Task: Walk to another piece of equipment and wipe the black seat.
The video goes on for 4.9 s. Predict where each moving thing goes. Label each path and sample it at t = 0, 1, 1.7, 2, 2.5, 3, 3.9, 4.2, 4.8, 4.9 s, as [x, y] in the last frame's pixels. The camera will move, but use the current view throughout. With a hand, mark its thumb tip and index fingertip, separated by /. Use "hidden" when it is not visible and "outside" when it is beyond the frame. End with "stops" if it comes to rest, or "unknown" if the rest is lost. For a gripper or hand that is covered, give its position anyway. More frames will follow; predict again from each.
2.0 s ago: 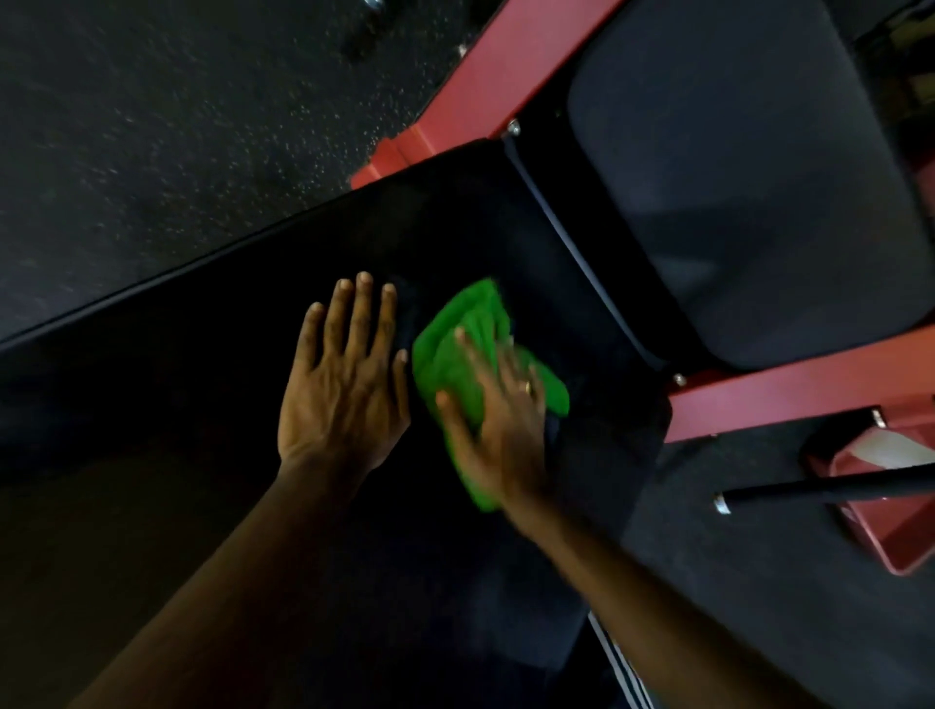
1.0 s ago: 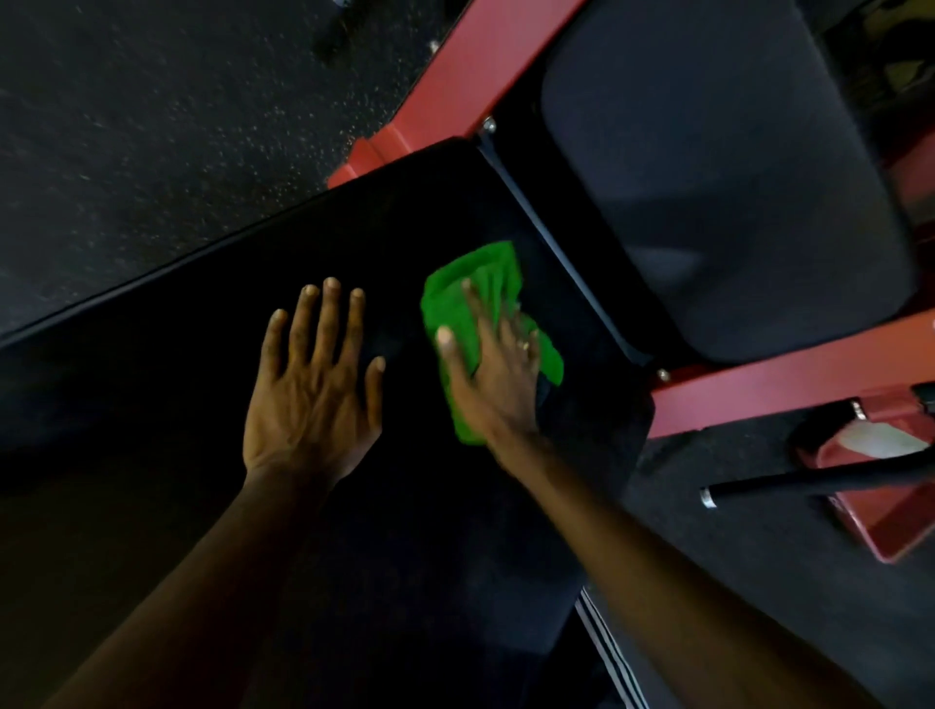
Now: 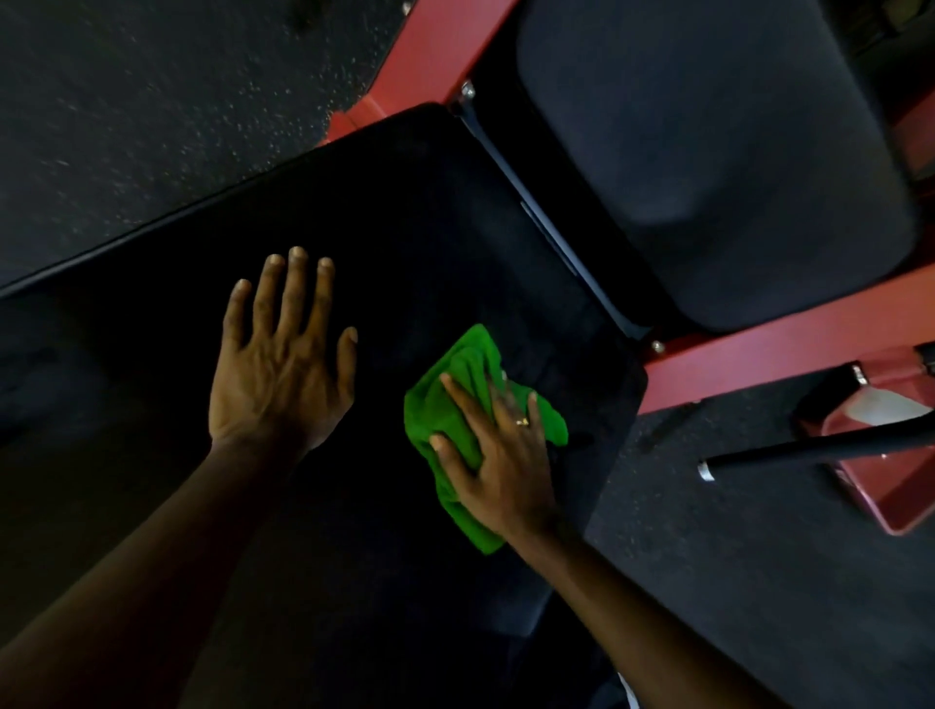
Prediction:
green cleaning cloth: [470, 427] [600, 352] [455, 214] [603, 329] [448, 175] [592, 344] [405, 331] [562, 374] [401, 227] [373, 284]
left hand: [342, 327]/[309, 259] [439, 380]/[428, 316] [441, 377]/[425, 311] [439, 376]/[424, 308] [439, 378]/[425, 310] [440, 377]/[423, 311] [322, 413]/[282, 331] [325, 403]/[280, 322] [323, 396]/[272, 315] [325, 395]/[273, 315]
right hand: [441, 424]/[458, 366] [562, 350]/[595, 324] [395, 207]/[425, 161] [578, 301]/[608, 285] [395, 160]/[421, 125] [561, 310]/[597, 296] [350, 321]/[378, 269] [528, 358]/[559, 326] [345, 221]/[370, 177] [332, 285]/[343, 228]

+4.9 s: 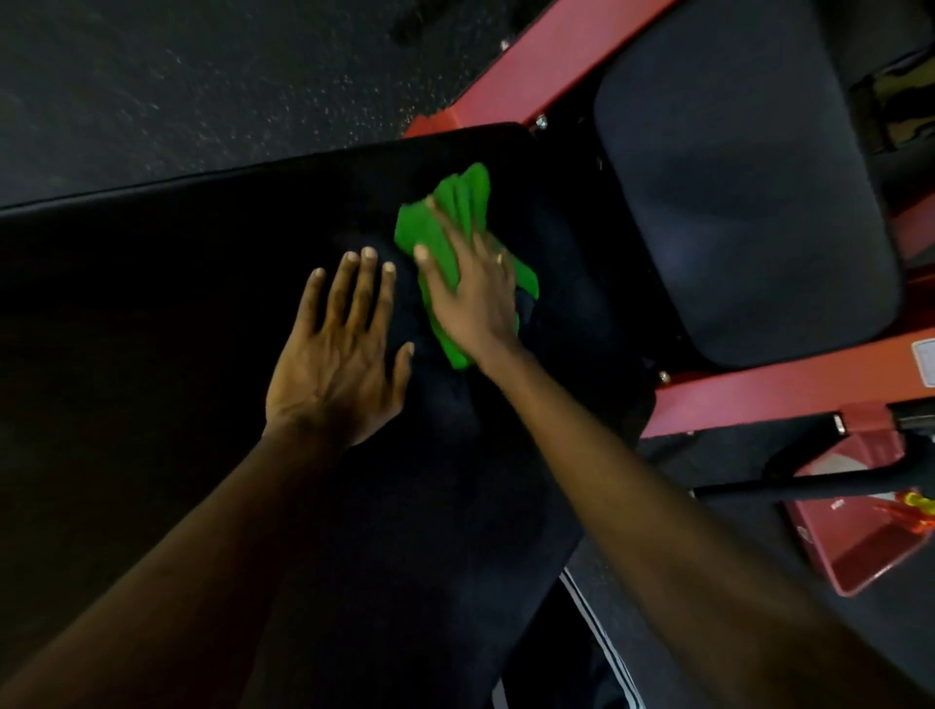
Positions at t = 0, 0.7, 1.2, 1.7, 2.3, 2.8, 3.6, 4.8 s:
green cleaning cloth: [459, 256] [493, 429] [468, 204] [450, 375] [402, 265] [393, 269] [457, 352] [497, 491]
left hand: [409, 338]/[381, 259] [405, 340]/[376, 260] [407, 338]/[380, 256] [318, 339]/[281, 255] [317, 334]/[278, 248] [315, 334]/[276, 245] [314, 331]/[277, 243] [324, 341]/[286, 257]
right hand: [427, 247]/[442, 204] [460, 428]/[469, 378] [429, 183]/[452, 151] [401, 361]/[412, 305] [372, 259]/[383, 205] [346, 267]/[355, 210] [424, 333]/[456, 292] [461, 483]/[486, 431]

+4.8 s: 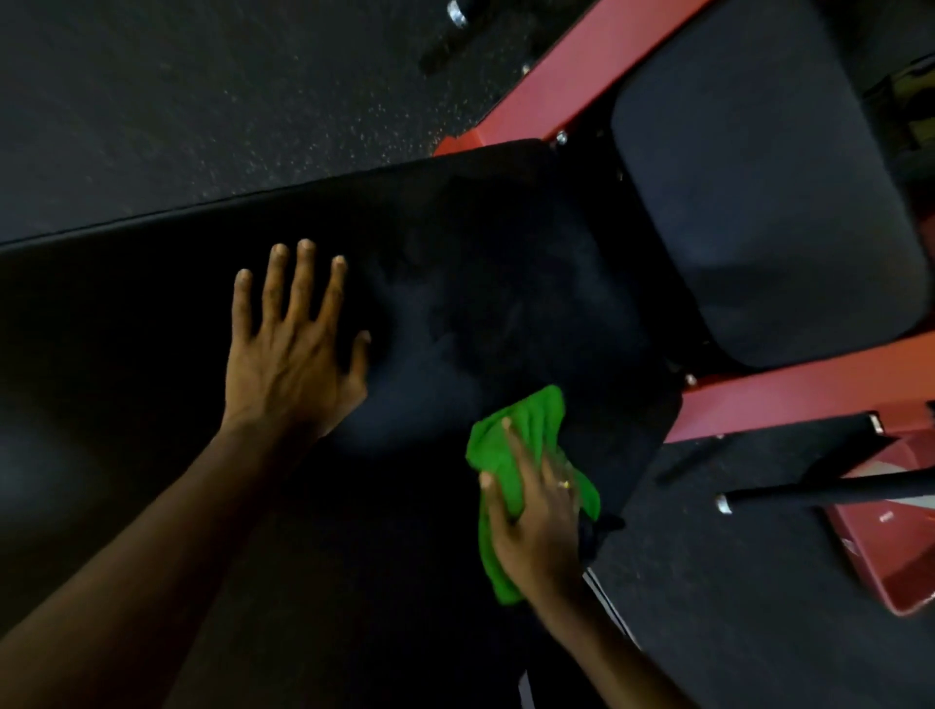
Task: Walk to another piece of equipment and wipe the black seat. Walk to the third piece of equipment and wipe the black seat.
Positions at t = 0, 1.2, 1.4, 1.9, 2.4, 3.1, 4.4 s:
green cleaning cloth: [523, 479] [624, 409] [627, 416] [558, 308] [501, 274] [619, 369] hidden
left hand: [364, 335]/[331, 262] [492, 411]/[490, 348] stops
right hand: [488, 471]/[512, 424] [610, 388]/[642, 376] [615, 395]/[646, 382] [537, 293]/[554, 258] [469, 288]/[470, 243] [603, 350]/[630, 334] unknown

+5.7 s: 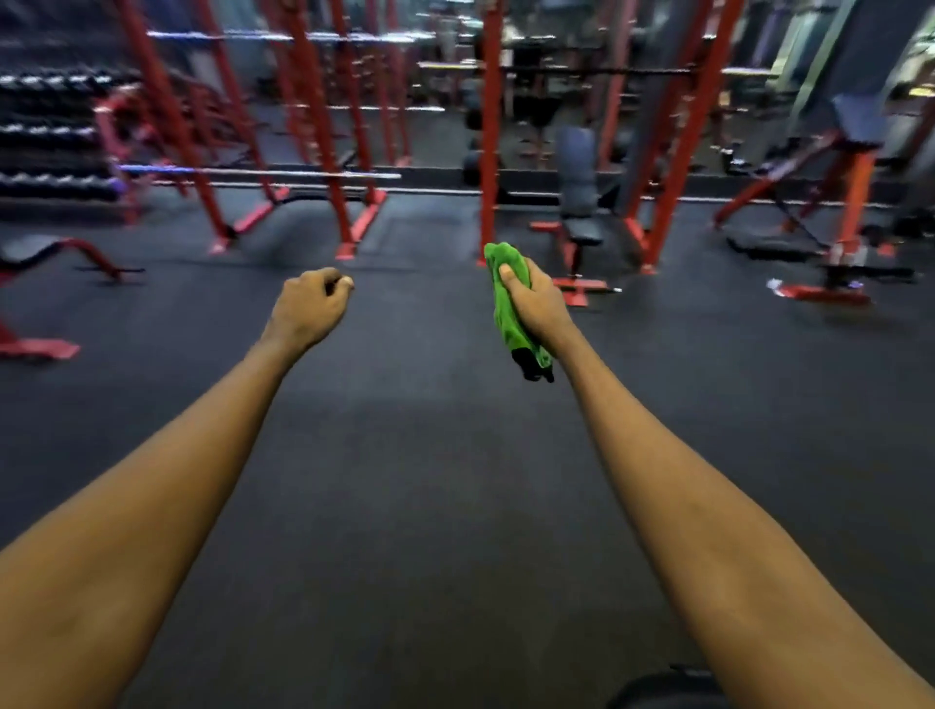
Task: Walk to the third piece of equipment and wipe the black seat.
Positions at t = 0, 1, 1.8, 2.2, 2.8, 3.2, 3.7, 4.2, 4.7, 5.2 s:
green cleaning cloth: [516, 307] outside outside hidden hidden hidden hidden hidden hidden hidden
left hand: [335, 285]/[338, 300] outside unknown
right hand: [491, 273]/[493, 263] outside outside unknown

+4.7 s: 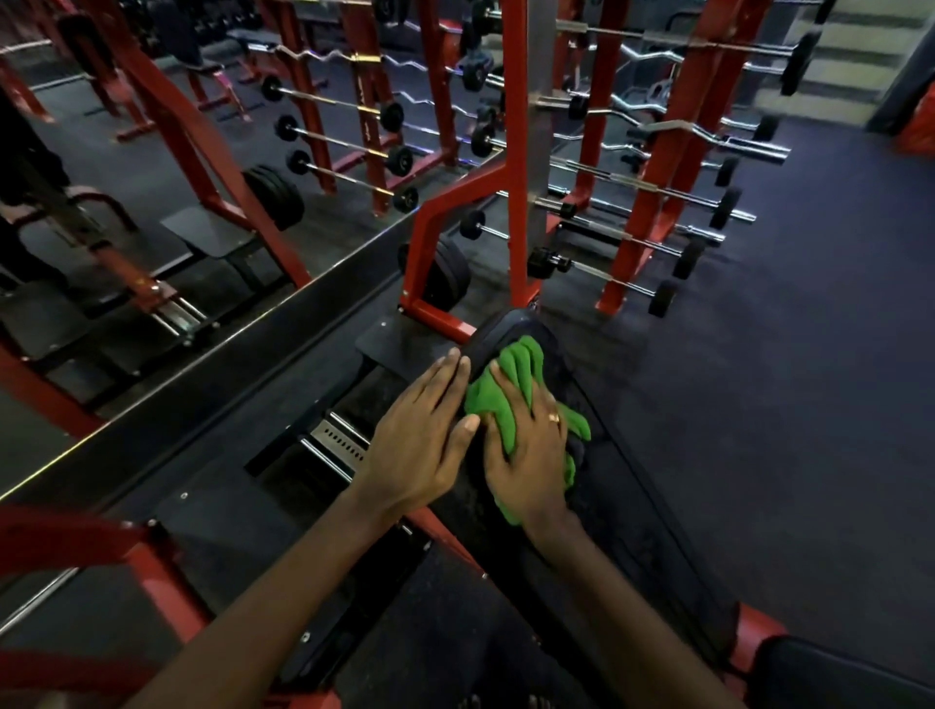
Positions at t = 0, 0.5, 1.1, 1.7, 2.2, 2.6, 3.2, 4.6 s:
green cleaning cloth: [522, 414] [531, 401] [508, 348] [553, 336] [538, 348] [485, 482] [438, 463] [588, 409]
left hand: [472, 410]/[457, 361] [471, 414]/[461, 363] [473, 411]/[456, 359] [472, 410]/[460, 364] [471, 408]/[464, 364] [503, 372]/[515, 325] [523, 348]/[531, 312] [523, 386]/[535, 343]
right hand: [489, 413]/[498, 368] [493, 419]/[506, 383] [476, 346]/[480, 319] [552, 300]/[559, 302] [517, 337]/[528, 321] [444, 532]/[449, 468] [389, 500]/[383, 456] [577, 378]/[588, 363]

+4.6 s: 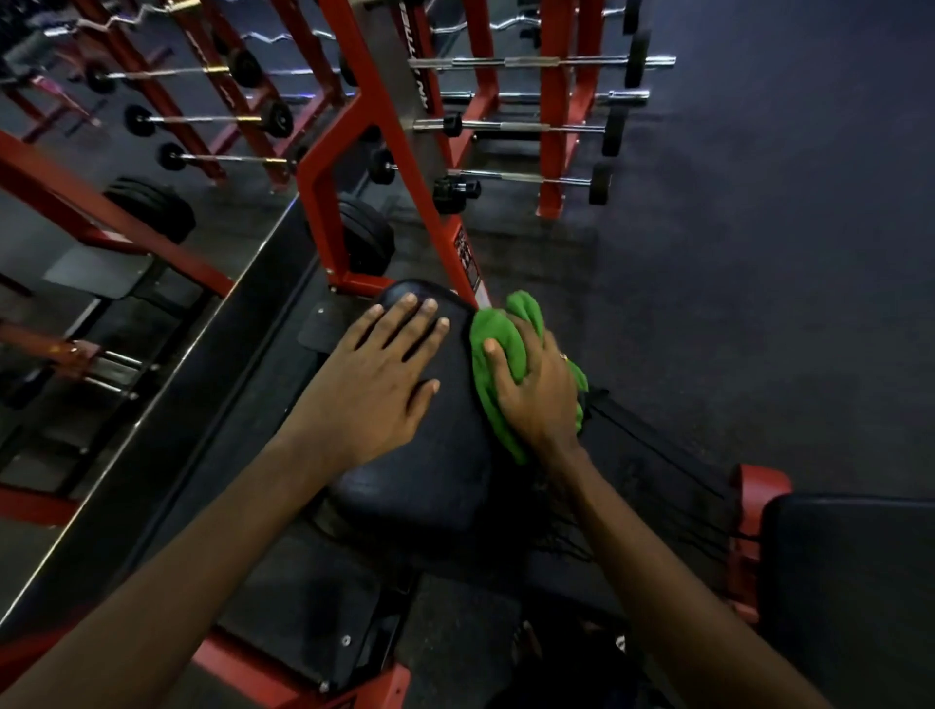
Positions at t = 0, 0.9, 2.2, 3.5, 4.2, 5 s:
green cleaning cloth: [517, 370] [517, 447] [595, 470] [561, 389] [573, 394] [625, 482]
left hand: [428, 376]/[430, 319] [443, 376]/[438, 310] [449, 372]/[443, 308] [516, 378]/[514, 326] [517, 375]/[513, 324] [542, 393]/[537, 341]
right hand: [492, 342]/[504, 315] [481, 457]/[488, 413] [591, 437]/[608, 415] [550, 364]/[561, 345] [558, 370]/[569, 355] [610, 465]/[632, 445]

